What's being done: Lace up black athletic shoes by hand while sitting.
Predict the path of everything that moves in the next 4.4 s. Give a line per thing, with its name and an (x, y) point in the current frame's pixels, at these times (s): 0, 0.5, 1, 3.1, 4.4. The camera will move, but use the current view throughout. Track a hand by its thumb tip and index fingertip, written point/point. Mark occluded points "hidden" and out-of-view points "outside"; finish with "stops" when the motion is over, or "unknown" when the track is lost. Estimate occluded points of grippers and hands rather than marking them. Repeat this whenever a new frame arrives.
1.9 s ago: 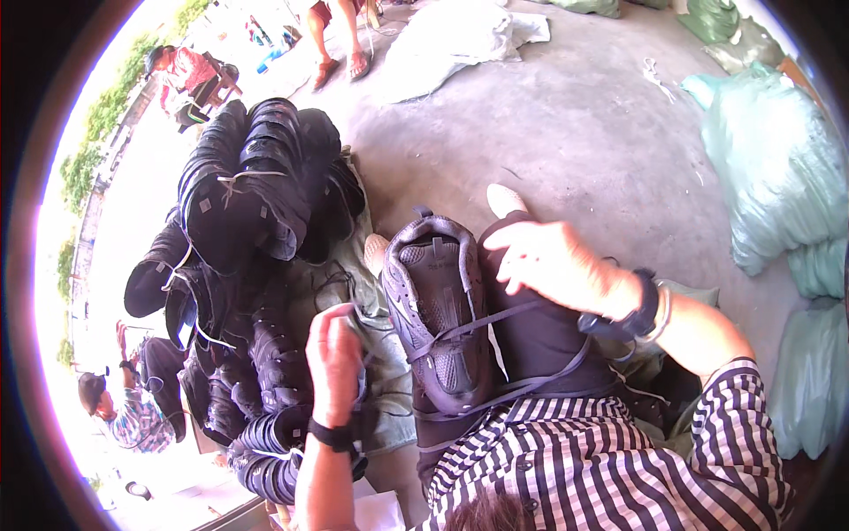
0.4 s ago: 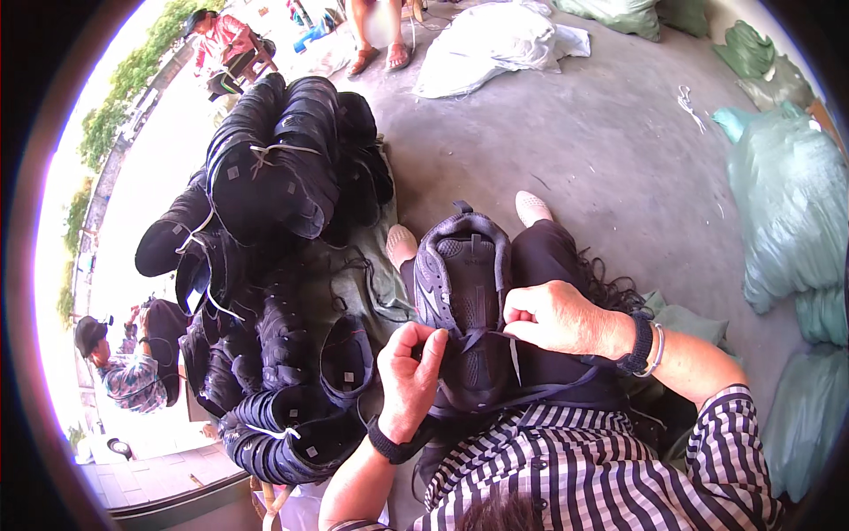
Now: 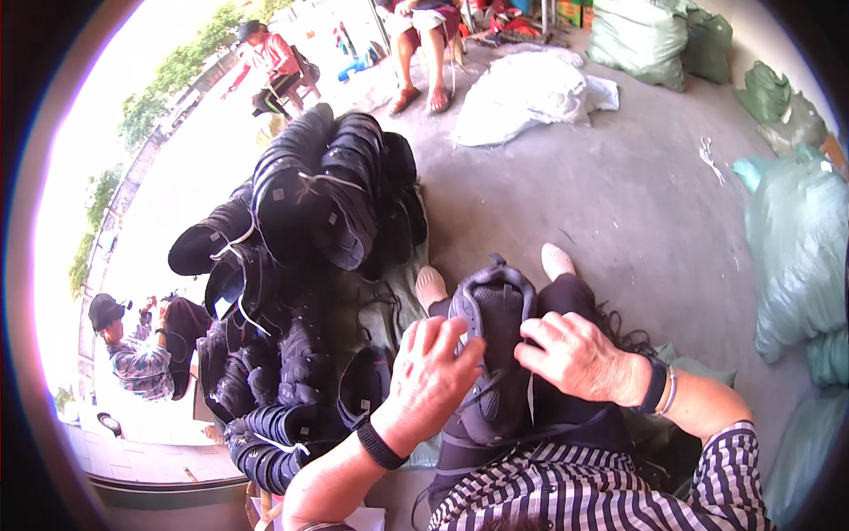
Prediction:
black shoelace: (488, 378) (497, 386) (504, 378) (499, 362) (504, 365)
left hand: (477, 367)/(472, 357) (486, 369)/(477, 366) (531, 313)/(525, 314) (178, 367)/(182, 371) (460, 393)/(458, 382)
right hand: (539, 362)/(532, 354) (541, 365)/(539, 361) (555, 365)/(545, 357) (773, 248)/(769, 240) (558, 418)/(558, 414)

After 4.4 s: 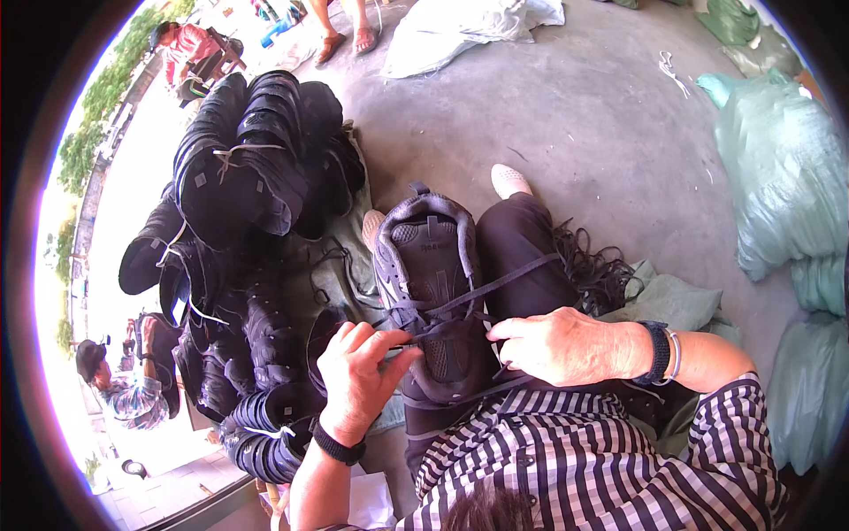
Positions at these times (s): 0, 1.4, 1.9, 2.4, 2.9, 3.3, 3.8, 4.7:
black shoelace: (448, 312) (451, 293) (444, 300) (443, 311) (430, 308) stops
left hand: (409, 351)/(402, 340) (421, 328)/(409, 323) (409, 317)/(392, 307) (386, 315)/(374, 320) (268, 279)/(267, 271) (255, 286)/(254, 277) (259, 291)/(257, 285) (226, 302)/(229, 295)
right hand: (524, 364)/(524, 359) (539, 223)/(537, 240) (554, 193)/(544, 204) (494, 346)/(493, 338) (484, 313)/(474, 308) (472, 327)/(470, 314) (483, 307)/(470, 295) (498, 289)/(494, 280)

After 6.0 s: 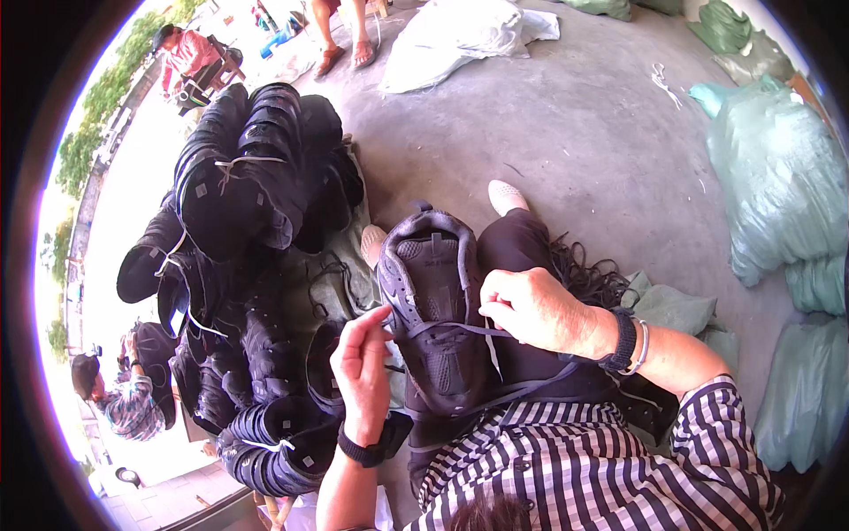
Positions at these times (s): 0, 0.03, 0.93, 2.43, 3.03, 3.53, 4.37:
black athletic shoe: (434, 309) (434, 309) (431, 309) (444, 315) (433, 337) (434, 310) (434, 310)
black shoelace: (447, 328) (446, 328) (440, 323) (453, 283) (505, 323) (435, 311) (478, 303)
left hand: (377, 326)/(386, 311) (380, 327)/(385, 310) (411, 321)/(402, 329) (438, 283)/(442, 281) (508, 329)/(497, 285) (224, 317)/(233, 307) (450, 349)/(461, 330)
right hand: (484, 306)/(493, 305) (484, 306)/(494, 305) (487, 305)/(483, 299) (468, 262)/(462, 260) (563, 313)/(544, 331) (687, 163)/(683, 167) (500, 267)/(497, 281)

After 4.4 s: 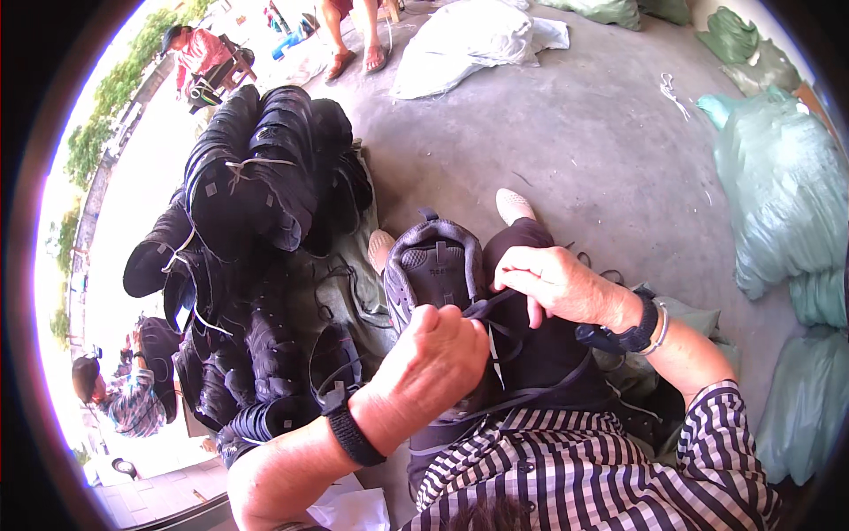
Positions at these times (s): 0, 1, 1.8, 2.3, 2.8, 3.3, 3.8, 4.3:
black shoelace: (484, 309) (449, 313) (446, 319) (441, 322) (437, 322) (432, 321) (440, 323) (450, 321)
left hand: (454, 354)/(466, 336) (411, 325)/(397, 319) (376, 329)/(376, 338) (347, 304)/(348, 299) (328, 298)/(327, 298) (203, 318)/(206, 317) (283, 328)/(290, 326) (376, 317)/(381, 301)
right hand: (506, 275)/(503, 289) (562, 225)/(557, 230) (514, 369)/(500, 368) (505, 365)/(502, 360) (486, 358)/(490, 351) (502, 289)/(496, 282) (558, 284)/(556, 294) (505, 270)/(500, 268)

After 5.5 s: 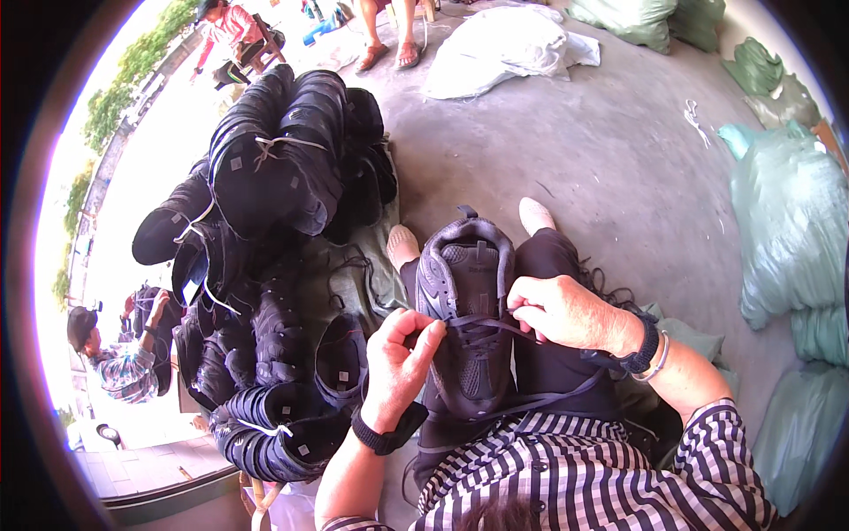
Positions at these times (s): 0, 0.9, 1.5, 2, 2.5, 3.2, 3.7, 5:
black shoelace: (474, 323) (481, 310) (487, 288) (488, 284) (507, 296) (493, 318) (496, 316) (495, 288)
left hand: (438, 325)/(434, 333) (455, 308)/(467, 292) (462, 302)/(458, 303) (472, 259)/(475, 259) (453, 292)/(460, 280) (431, 309)/(435, 298) (457, 307)/(466, 294) (487, 316)/(486, 308)
right hand: (522, 309)/(515, 308) (527, 297)/(510, 287) (520, 306)/(515, 298) (521, 307)/(524, 297) (541, 214)/(530, 225) (528, 275)/(512, 279) (528, 273)/(512, 276) (500, 270)/(497, 269)

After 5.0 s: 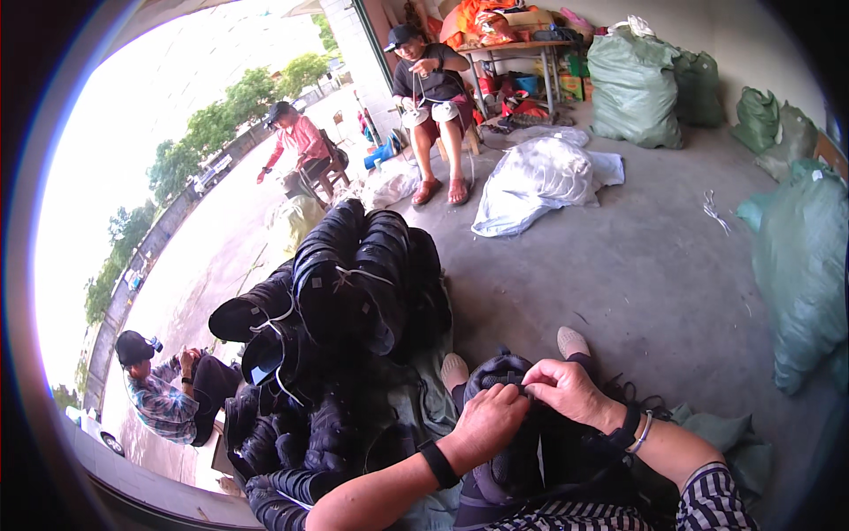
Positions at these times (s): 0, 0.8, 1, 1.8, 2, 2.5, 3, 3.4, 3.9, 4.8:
black shoelace: (525, 398) (527, 421) (513, 426) (520, 406) (526, 402) (524, 403) (502, 420) (507, 426) (518, 418) (508, 413)
left hand: (518, 420)/(518, 413) (527, 408)/(532, 399) (503, 407)/(500, 401) (509, 410)/(506, 406) (516, 404)/(510, 401) (512, 396)/(509, 383) (487, 404)/(488, 396) (495, 415)/(498, 402) (491, 413)/(494, 410) (358, 374)/(360, 364)
right hand: (529, 384)/(527, 384) (530, 402)/(528, 397) (534, 406)/(534, 403) (542, 397)/(541, 394) (546, 397)/(545, 396) (536, 394)/(535, 391) (520, 399)/(519, 396) (524, 409)/(523, 404) (543, 370)/(536, 369) (589, 385)/(589, 399)

